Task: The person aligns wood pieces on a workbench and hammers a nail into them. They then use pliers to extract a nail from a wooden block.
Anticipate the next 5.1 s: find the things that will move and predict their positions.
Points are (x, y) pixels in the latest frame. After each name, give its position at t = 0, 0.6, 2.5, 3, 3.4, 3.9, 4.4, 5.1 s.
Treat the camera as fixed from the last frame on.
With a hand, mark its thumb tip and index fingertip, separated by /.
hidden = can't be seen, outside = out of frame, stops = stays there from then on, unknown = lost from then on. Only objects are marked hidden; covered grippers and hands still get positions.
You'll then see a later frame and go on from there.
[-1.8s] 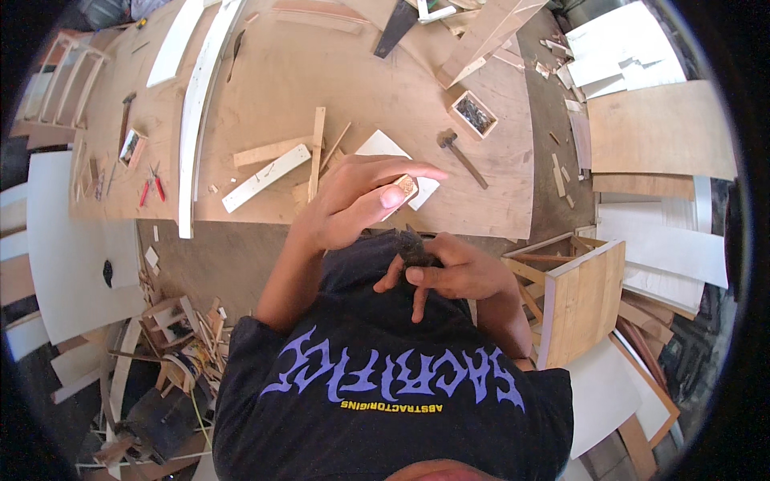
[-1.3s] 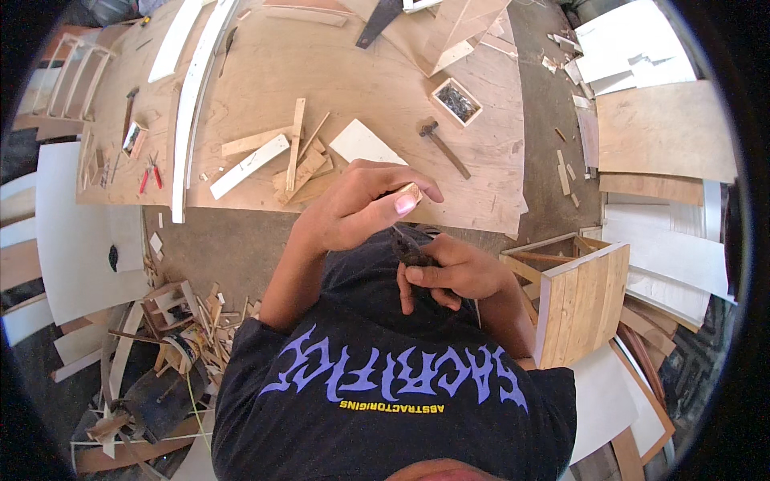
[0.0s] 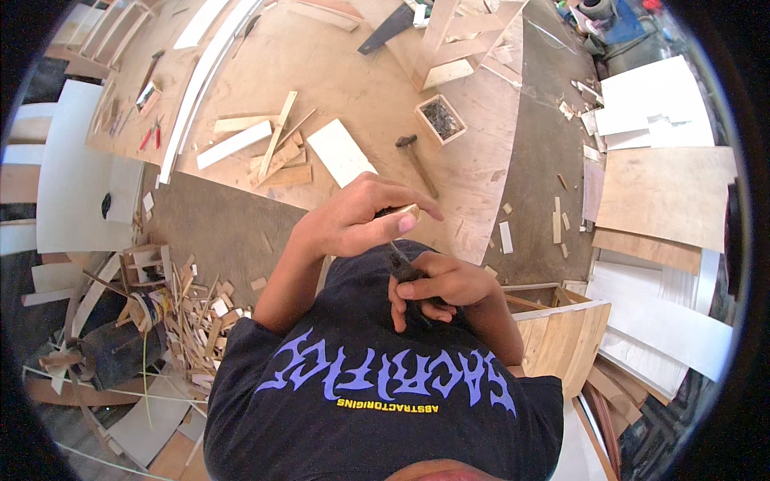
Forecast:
white-painted wooden block: (407, 213) (421, 207) (430, 197) (419, 201) (369, 196) (263, 180) (249, 148) (249, 143)
black pliers: (403, 271) (418, 264) (426, 254) (416, 258) (388, 251) (319, 210) (269, 179) (251, 180)
left hand: (414, 222)/(432, 213) (424, 219)/(444, 210) (431, 192)/(432, 203) (419, 191)/(423, 206) (376, 166)/(388, 198) (275, 113)/(300, 154) (249, 109)/(267, 149) (251, 107)/(260, 151)
right hand: (398, 290)/(399, 308) (417, 289)/(406, 301) (410, 270)/(414, 286) (400, 274)/(405, 292) (385, 268)/(372, 275) (315, 232)/(311, 223) (261, 190)/(270, 196) (237, 190)/(245, 208)

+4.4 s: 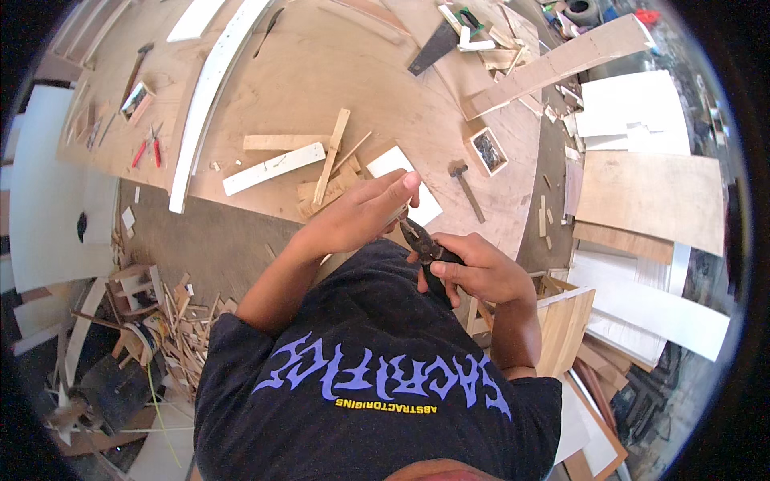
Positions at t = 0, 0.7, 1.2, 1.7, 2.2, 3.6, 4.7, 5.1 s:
white-painted wooden block: (398, 212) (396, 205) (373, 192) (374, 189) (376, 192) (386, 217) (401, 233) (386, 226)
black pliers: (425, 248) (404, 249) (381, 242) (377, 236) (380, 242) (381, 266) (395, 260) (383, 254)
left hand: (413, 172)/(407, 209) (412, 168)/(398, 211) (384, 154)/(377, 197) (381, 155)/(382, 192) (383, 160)/(387, 197) (404, 191)/(391, 227) (418, 198)/(401, 224) (402, 186)/(389, 216)
right hand: (432, 264)/(417, 262) (400, 264)/(393, 276) (372, 252)/(371, 264) (369, 244)/(367, 259) (379, 261)/(366, 256) (380, 310)/(365, 258) (386, 286)/(379, 261) (375, 279)/(368, 258)

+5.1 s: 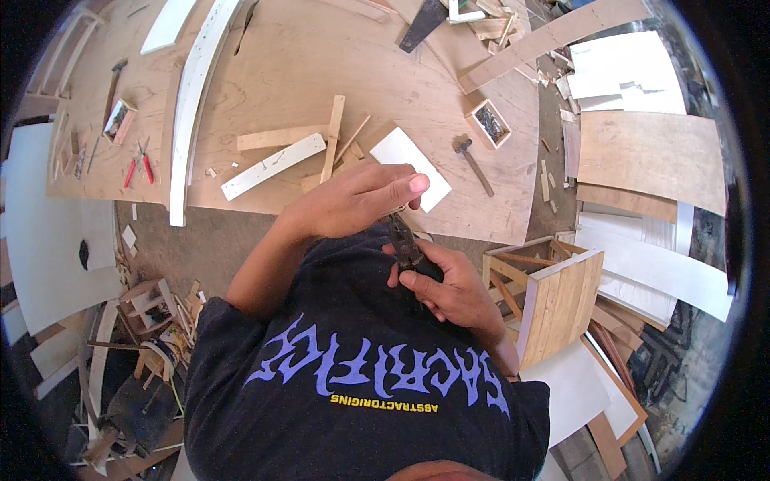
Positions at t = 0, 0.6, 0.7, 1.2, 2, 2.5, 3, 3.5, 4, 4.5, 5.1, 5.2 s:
white-painted wooden block: (409, 220) (404, 210) (403, 209) (401, 206) (213, 141) (373, 205) (413, 217) (482, 219) (485, 215) (486, 203) (511, 197) (509, 202)
black pliers: (407, 248) (398, 238) (397, 238) (396, 236) (449, 246) (436, 238) (451, 265) (516, 242) (524, 194) (499, 150) (515, 228) (520, 235)
left hand: (425, 178)/(409, 207) (415, 166)/(402, 197) (414, 165)/(401, 195) (410, 166)/(398, 195) (209, 75)/(226, 96) (413, 210)/(410, 191) (450, 225)/(442, 222) (508, 222)/(500, 218) (506, 190)/(498, 187) (497, 187)/(488, 168) (515, 223)/(506, 181) (511, 229)/(504, 185)
right hand: (402, 275)/(390, 252) (388, 263)/(382, 249) (387, 262)/(381, 248) (392, 254)/(381, 246) (435, 252)/(437, 254) (421, 263)/(415, 253) (448, 286)/(419, 255) (507, 250)/(494, 238) (510, 188)/(511, 184) (492, 143)/(491, 140) (522, 230)/(499, 225) (526, 243)/(500, 236)

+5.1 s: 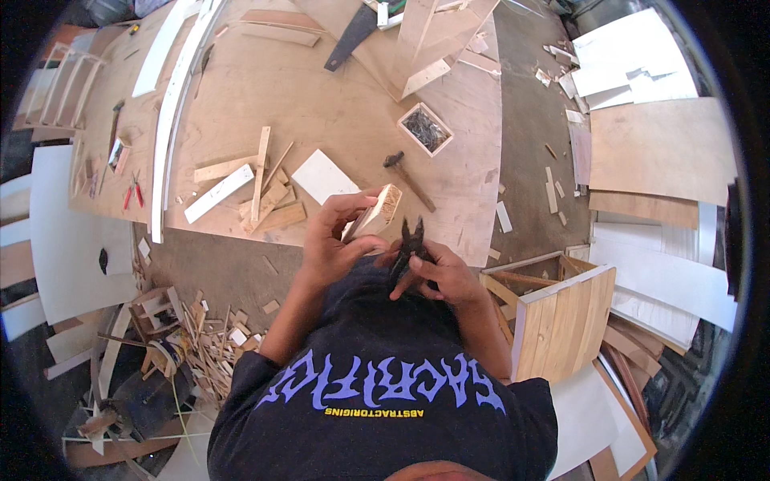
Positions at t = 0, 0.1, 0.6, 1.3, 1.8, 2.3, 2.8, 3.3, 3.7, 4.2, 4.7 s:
white-painted wooden block: (375, 215) (365, 221) (274, 244) (219, 248) (214, 221) (198, 213) (187, 219) (206, 222) (250, 215) (300, 233) (356, 285)
black pliers: (408, 250) (394, 260) (310, 280) (239, 286) (245, 241) (237, 229) (231, 242) (242, 242) (276, 265) (371, 285) (392, 312)
left hand: (383, 246)/(368, 196) (370, 253)/(356, 202) (278, 279)/(275, 232) (221, 269)/(229, 228) (211, 234)/(222, 202) (195, 228)/(206, 192) (186, 237)/(193, 192) (201, 236)/(216, 200) (237, 229)/(267, 202) (278, 235)/(330, 194) (344, 315)/(382, 237)
right hand: (410, 253)/(391, 247) (394, 271)/(372, 261) (298, 294)/(303, 290) (232, 292)/(238, 301) (233, 248)/(254, 243) (228, 234)/(252, 230) (218, 260)/(237, 263) (240, 260)/(252, 245) (271, 308)/(276, 250) (377, 308)/(353, 270) (405, 331)/(370, 317)

